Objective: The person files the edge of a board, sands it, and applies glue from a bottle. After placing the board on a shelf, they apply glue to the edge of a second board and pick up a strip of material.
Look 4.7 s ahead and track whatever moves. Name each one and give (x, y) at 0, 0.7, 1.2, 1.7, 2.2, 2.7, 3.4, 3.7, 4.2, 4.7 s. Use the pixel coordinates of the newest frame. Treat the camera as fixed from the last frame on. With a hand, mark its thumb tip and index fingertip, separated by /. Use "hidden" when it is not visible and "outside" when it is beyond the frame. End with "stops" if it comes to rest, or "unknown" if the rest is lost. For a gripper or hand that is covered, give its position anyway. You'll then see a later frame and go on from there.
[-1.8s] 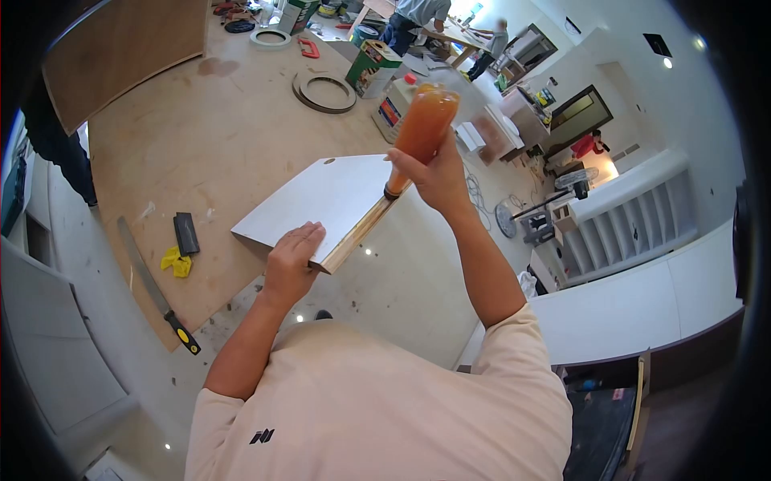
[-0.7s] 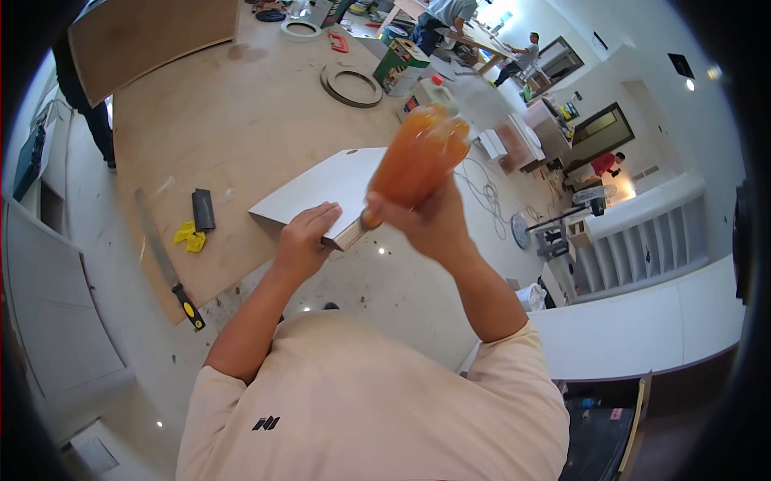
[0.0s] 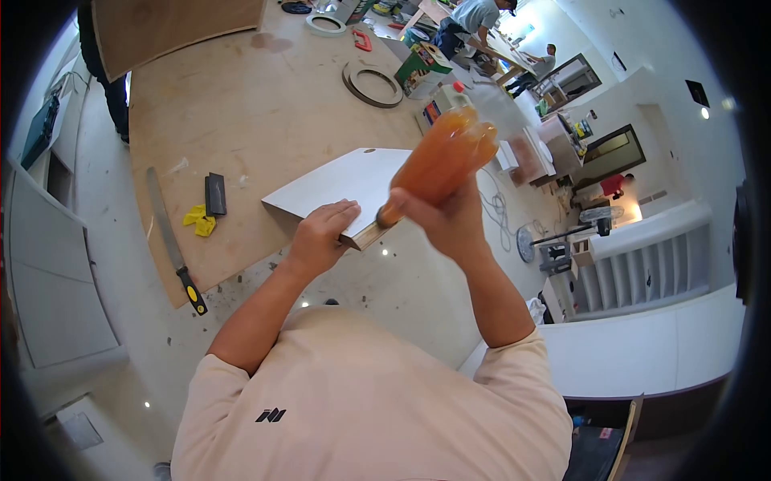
plastic bottle of amber glue: (440, 164) (433, 163) (408, 176) (420, 155) (424, 168) (437, 185) (447, 219) (449, 225) (469, 207) (465, 204)
white plywood board with two hinge holes: (345, 186) (340, 187) (331, 189) (333, 188) (336, 187) (345, 187) (359, 173) stops
left hand: (350, 238)/(357, 208) (348, 235)/(355, 206) (349, 238)/(355, 209) (348, 236)/(356, 208) (348, 238)/(355, 210) (349, 238)/(355, 208) (343, 217)/(347, 187) (343, 214)/(346, 186) (341, 214)/(345, 183) (338, 209)/(343, 182)
right hand: (395, 198)/(420, 158) (383, 211)/(404, 164) (360, 227)/(381, 178) (374, 202)/(397, 151) (376, 211)/(398, 165) (387, 228)/(411, 174) (385, 230)/(426, 182) (389, 232)/(451, 181) (416, 211)/(475, 174) (407, 212)/(469, 171)

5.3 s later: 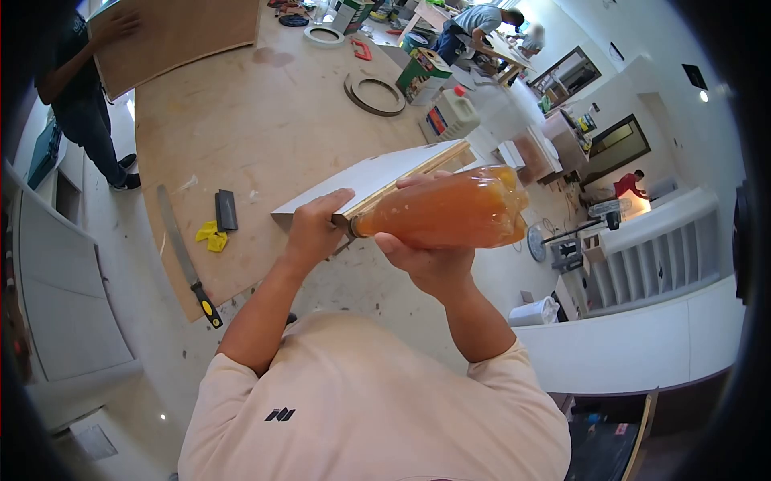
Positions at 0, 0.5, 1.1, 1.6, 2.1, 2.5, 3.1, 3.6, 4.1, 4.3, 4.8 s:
plastic bottle of amber glue: (443, 213) (465, 205) (491, 196) (503, 161) (430, 151) (405, 155) (443, 142) (466, 131) (440, 143) (491, 144) (511, 170)
white plywood board with two hinge holes: (364, 178) (372, 178) (377, 180) (376, 182) (352, 191) (342, 195) (360, 196) (371, 196) (373, 202) (385, 196) (399, 187)
left hand: (346, 222)/(349, 194) (347, 222)/(350, 193) (347, 224)/(352, 194) (348, 226)/(352, 197) (354, 235)/(357, 205) (350, 241)/(358, 212) (352, 240)/(359, 208) (350, 239)/(361, 212) (352, 239)/(366, 214) (353, 239)/(367, 215) (358, 220)/(358, 200)
right hand: (377, 235)/(414, 187) (412, 208)/(448, 175) (449, 197)/(484, 175) (469, 160)/(497, 142) (384, 191)/(421, 137) (366, 208)/(399, 150) (407, 179)/(438, 135) (439, 149)/(468, 124) (417, 180)/(441, 142) (466, 155)/(492, 132) (477, 173)/(504, 157)

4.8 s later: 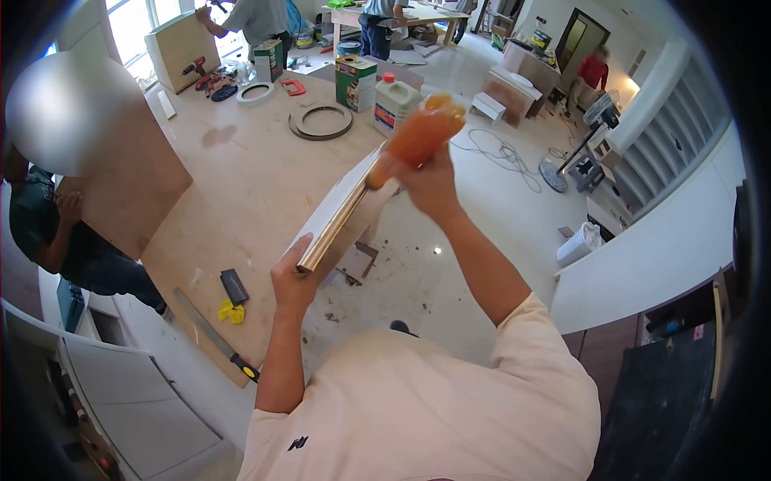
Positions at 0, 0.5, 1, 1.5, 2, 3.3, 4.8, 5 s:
plastic bottle of amber glue: (420, 137) (431, 159) (422, 161) (462, 96) (457, 94) (379, 182) (456, 111) (446, 118)
white plywood board with two hinge holes: (340, 207) (344, 196) (345, 200) (351, 196) (352, 202) (340, 228) (364, 217) (360, 218)
left hand: (318, 252)/(309, 236) (319, 251)/(309, 234) (320, 258)/(309, 238) (318, 265)/(311, 239) (322, 265)/(316, 242) (346, 281)/(341, 260) stops
right hand: (383, 161)/(410, 128) (393, 174)/(410, 151) (389, 181)/(402, 151) (441, 99)/(457, 91) (436, 96)/(454, 84) (366, 222)/(368, 180) (436, 122)/(453, 105) (427, 134)/(444, 111)

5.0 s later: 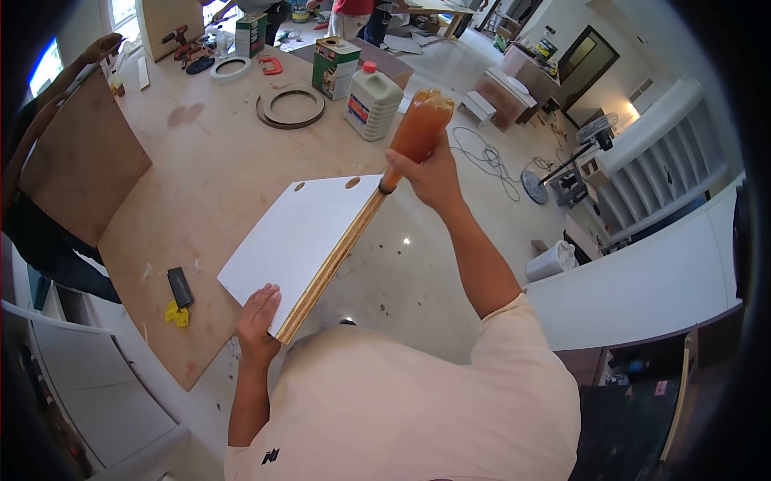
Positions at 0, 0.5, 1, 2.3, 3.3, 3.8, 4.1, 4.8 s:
plastic bottle of amber glue: (418, 135) (312, 251) (384, 144) (251, 273) (349, 150) (284, 238) (415, 116) (292, 224)
white plywood board with two hinge holes: (301, 243) (276, 251) (283, 254) (248, 267) (287, 249) (327, 201) (303, 239) (250, 262)
left hand: (282, 313)/(278, 294) (281, 312)/(274, 292) (278, 314)/(271, 293) (272, 313)/(261, 289) (270, 313)/(267, 290) (272, 309)/(268, 288) (275, 312)/(270, 290) (258, 300)/(253, 278)
right hand: (389, 154)/(418, 125) (291, 304)/(299, 237) (354, 172)/(378, 135) (235, 334)/(233, 292) (326, 193)/(353, 140) (294, 280)/(301, 205) (392, 130)/(420, 107) (273, 287)/(288, 219)

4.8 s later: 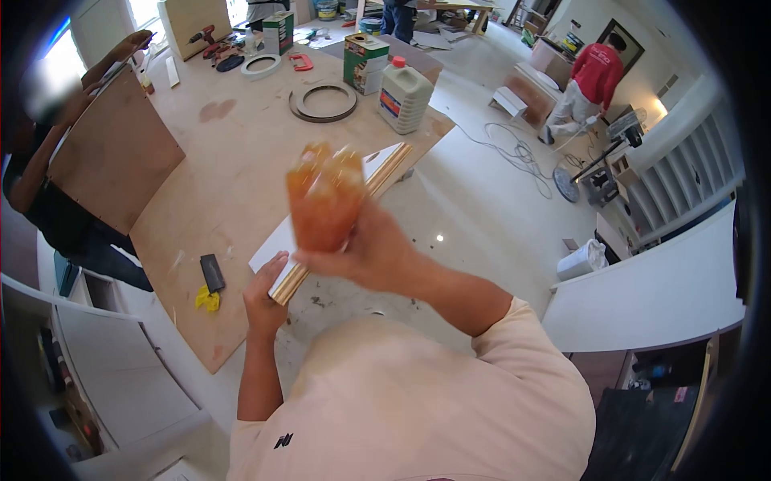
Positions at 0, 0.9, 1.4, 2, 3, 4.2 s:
plastic bottle of amber glue: (325, 202) (224, 261) (407, 96) (425, 71) (375, 135) (374, 143)
white plywood board with two hinge holes: (283, 244) (333, 167) (306, 199) (304, 197) (292, 185) (280, 177)
left hand: (289, 282)/(285, 260) (269, 261)/(261, 243) (269, 256)/(261, 238) (259, 251)/(247, 235) (247, 242)/(235, 234) (228, 219)/(217, 210)
right hand: (304, 260)/(322, 198) (224, 309)/(224, 245) (369, 126)/(402, 89) (389, 98)/(410, 70) (380, 133)/(369, 130) (394, 147)/(366, 151)

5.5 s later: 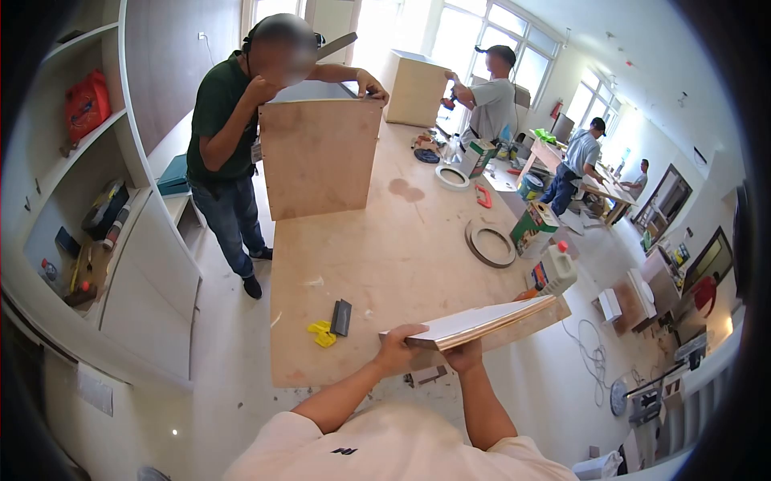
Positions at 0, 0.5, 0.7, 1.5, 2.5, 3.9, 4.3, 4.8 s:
white plywood board with two hinge holes: (476, 325) (487, 331) (494, 329) (517, 321) outside outside (655, 467) (660, 469)
left hand: (422, 347)/(427, 329) (426, 356)/(435, 337) (432, 353)/(449, 337) (437, 312)/(437, 311) (571, 467)/(563, 465) (613, 448)/(610, 462) (638, 449)/(638, 460) (648, 449)/(650, 460)
right hand: (469, 323)/(455, 322) (500, 331)/(471, 321) (509, 335)/(479, 324) (571, 350)/(539, 333) unknown

